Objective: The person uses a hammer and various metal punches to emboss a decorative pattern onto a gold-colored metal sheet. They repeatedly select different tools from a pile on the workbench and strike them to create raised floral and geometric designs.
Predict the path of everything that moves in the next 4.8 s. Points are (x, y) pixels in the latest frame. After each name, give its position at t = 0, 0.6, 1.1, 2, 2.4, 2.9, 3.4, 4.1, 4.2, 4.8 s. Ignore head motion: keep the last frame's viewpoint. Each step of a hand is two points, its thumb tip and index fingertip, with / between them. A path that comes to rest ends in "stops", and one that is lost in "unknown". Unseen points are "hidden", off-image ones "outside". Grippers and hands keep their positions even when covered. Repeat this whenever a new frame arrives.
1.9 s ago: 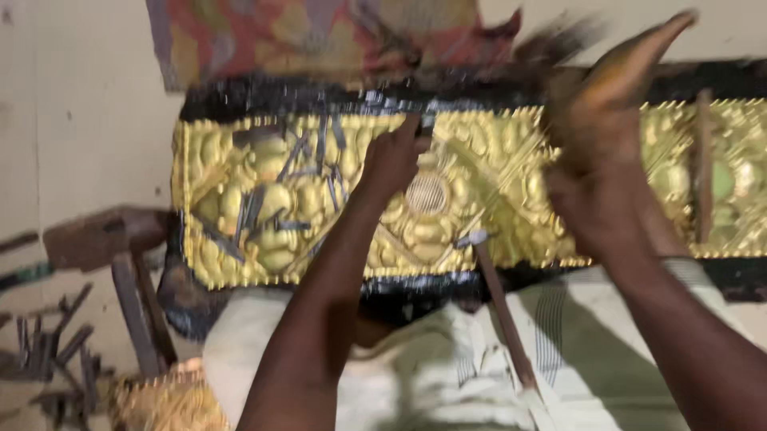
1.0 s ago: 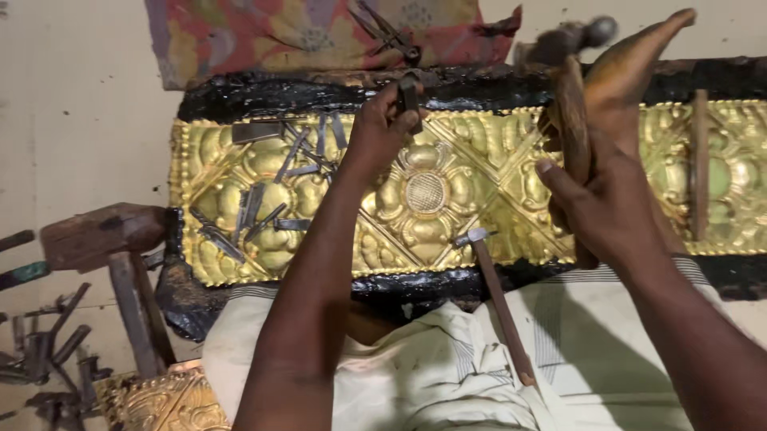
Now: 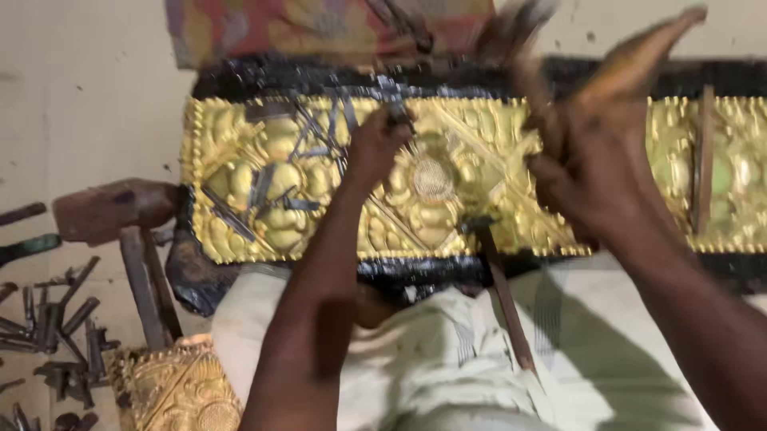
ball-peen hammer: (537, 102) (494, 133) (511, 146) (528, 255) (476, 204) (528, 175) (495, 144) (572, 110) (508, 136) (586, 99)
thick steel punch: (397, 116) (404, 140) (408, 145) (432, 168) (429, 172) (415, 126) (427, 140) (402, 139) (417, 138) (434, 126)
left hand: (406, 131)/(402, 113) (418, 150)/(415, 130) (402, 150)/(420, 137) (422, 166)/(432, 159) (427, 172)/(440, 166) (418, 135)/(417, 118) (426, 147)/(425, 141) (412, 144)/(412, 127) (420, 150)/(418, 134) (411, 131)/(422, 111)
right hand: (531, 157)/(536, 132) (509, 178)/(517, 161) (511, 192)/(521, 169) (493, 242)/(504, 226) (500, 223)/(508, 224) (520, 225)/(532, 209) (509, 190)/(507, 180) (539, 184)/(536, 158) (514, 177)/(517, 176) (553, 167)/(562, 150)

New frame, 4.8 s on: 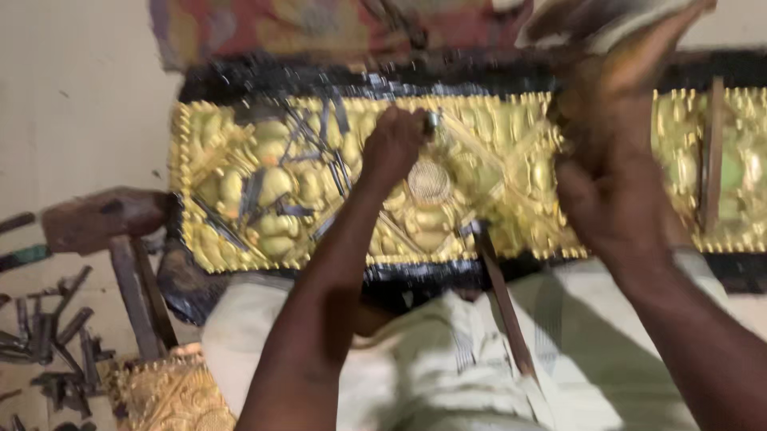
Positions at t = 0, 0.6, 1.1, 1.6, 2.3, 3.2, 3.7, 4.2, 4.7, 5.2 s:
ball-peen hammer: (585, 96) (501, 146) (548, 150) (612, 218) (606, 124) (536, 119) (567, 171) (504, 177) (573, 168) (588, 189)
thick steel punch: (430, 122) (433, 128) (440, 126) (438, 149) (395, 114) (401, 135) (411, 141) (432, 149) (444, 135) (445, 140)
left hand: (407, 128)/(417, 107) (429, 142)/(432, 120) (430, 138)/(437, 115) (429, 150)/(440, 140) (411, 126)/(402, 119) (393, 139)/(404, 127) (408, 146)/(409, 138) (432, 153)/(433, 143) (435, 141)/(442, 131) (432, 144)/(442, 140)
right hand: (551, 167)/(559, 149) (531, 166)/(538, 157) (549, 204)/(552, 188) (544, 215)/(555, 208) (570, 177)/(591, 155) (533, 185)/(551, 162) (534, 193)/(528, 187) (515, 212)/(524, 200) (550, 218)/(560, 201) (532, 215)/(541, 197)

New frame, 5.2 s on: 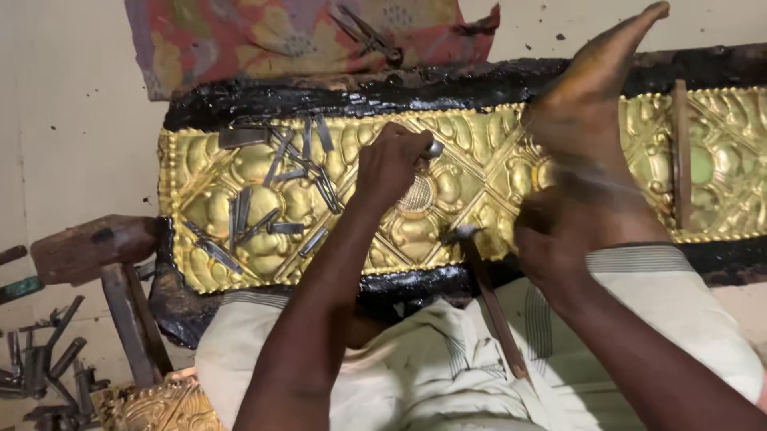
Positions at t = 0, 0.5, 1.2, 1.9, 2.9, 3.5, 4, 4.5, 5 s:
ball-peen hammer: (569, 192) (501, 195) (658, 132) (573, 99) (487, 204) (490, 218) (695, 173) hidden hidden
small cross-peen hammer: (489, 300) (489, 300) (489, 300) (489, 300) (489, 300) (489, 300) (489, 300) (489, 300) (497, 285)
thick steel punch: (433, 150) (429, 176) (406, 138) (419, 140) (419, 178) (428, 172) (262, 109) (270, 136) (276, 158)
left hand: (420, 155)/(430, 150) (417, 174)/(427, 165) (407, 159)/(413, 141) (414, 150)/(419, 130) (409, 175)/(413, 175) (413, 168)/(416, 168) (280, 134)/(270, 102) (239, 164)/(220, 143) (235, 144)/(213, 135)
right hand: (517, 219)/(525, 201) (506, 226)/(508, 214) (572, 139)/(599, 102) (539, 192)/(548, 161) (499, 244)/(495, 213) (498, 244)/(507, 225) (617, 100)/(627, 81) (564, 145)/(581, 122) (487, 313)/(510, 270)

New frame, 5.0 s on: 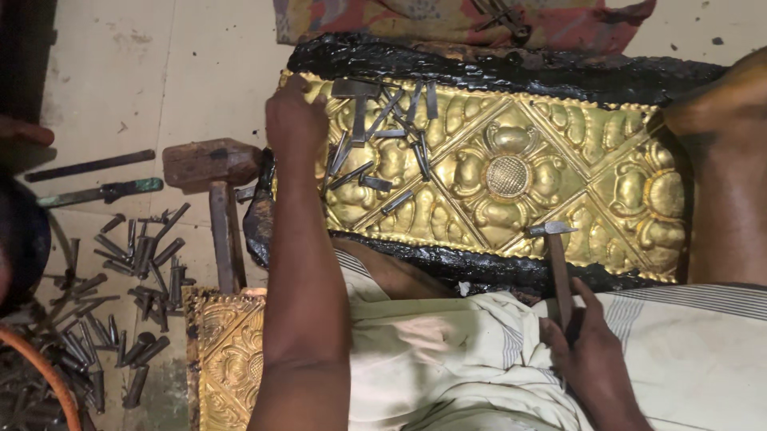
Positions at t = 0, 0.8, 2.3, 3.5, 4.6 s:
thick steel punch: (360, 120) (360, 120) (281, 116) (282, 123) (282, 123)
left hand: (325, 99)/(307, 88) (314, 144)/(302, 151) (288, 117)/(266, 105) (250, 167)/(231, 147) (226, 236)/(194, 212)
right hand: (543, 323)/(582, 285) (548, 306)/(575, 274) (549, 302)/(576, 277) (552, 301)/(580, 272) (553, 297)/(581, 267)

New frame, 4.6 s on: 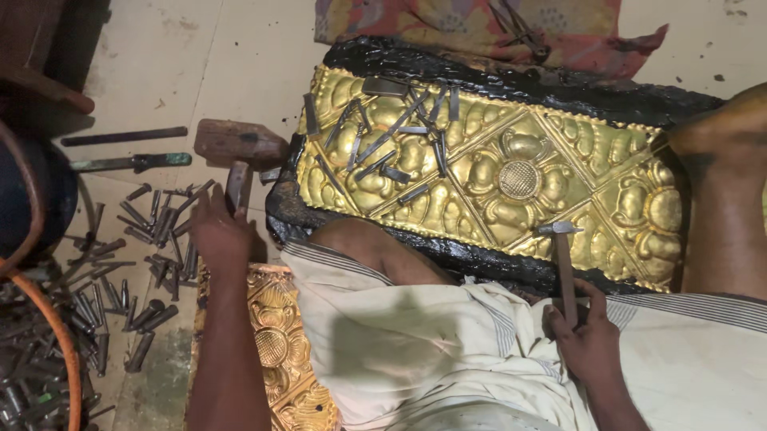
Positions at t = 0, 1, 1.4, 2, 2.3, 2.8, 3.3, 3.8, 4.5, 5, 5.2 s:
small cross-peen hammer: (568, 293) (563, 293) (562, 292) (569, 298) (565, 297) (567, 301) (568, 300) (568, 297) (601, 285) (659, 220) (645, 184)
wide flat steel chisel: (386, 87) (384, 86) (367, 95) (359, 107) stops
slim steel punch: (440, 158) (440, 158) (440, 158) (440, 158) (440, 158) (440, 158) (426, 161) (440, 160) (495, 120) (525, 118) (526, 123)
left hand: (247, 214)/(222, 187) (387, 114)/(405, 94) (363, 121)/(371, 121) (379, 175)/(384, 166) (361, 125)/(362, 116) (423, 209)/(426, 193) (434, 177)/(429, 151) (445, 177)/(443, 151) (501, 132)/(498, 121) (529, 125)/(529, 122) (528, 128)/(529, 125)
right hand: (549, 310)/(579, 284) (546, 309)/(575, 285) (546, 309)/(574, 284) (549, 312)/(578, 286) (547, 311)/(575, 285) (551, 314)/(577, 286) (554, 318)/(578, 289) (555, 315)/(578, 289) (594, 327)/(596, 306) (639, 260)/(654, 239) (634, 220)/(657, 184)

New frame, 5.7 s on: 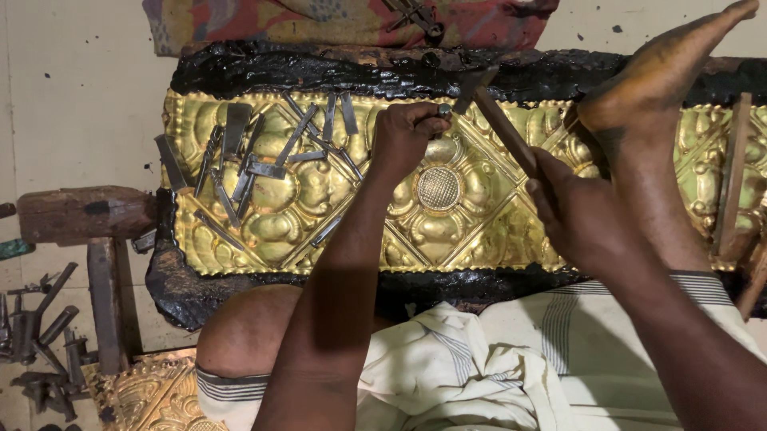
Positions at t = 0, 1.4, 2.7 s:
small cross-peen hammer: (516, 150) (604, 105) (545, 156)
right hand: (534, 182)/(537, 147) (613, 159)/(614, 136) (557, 188)/(560, 163)

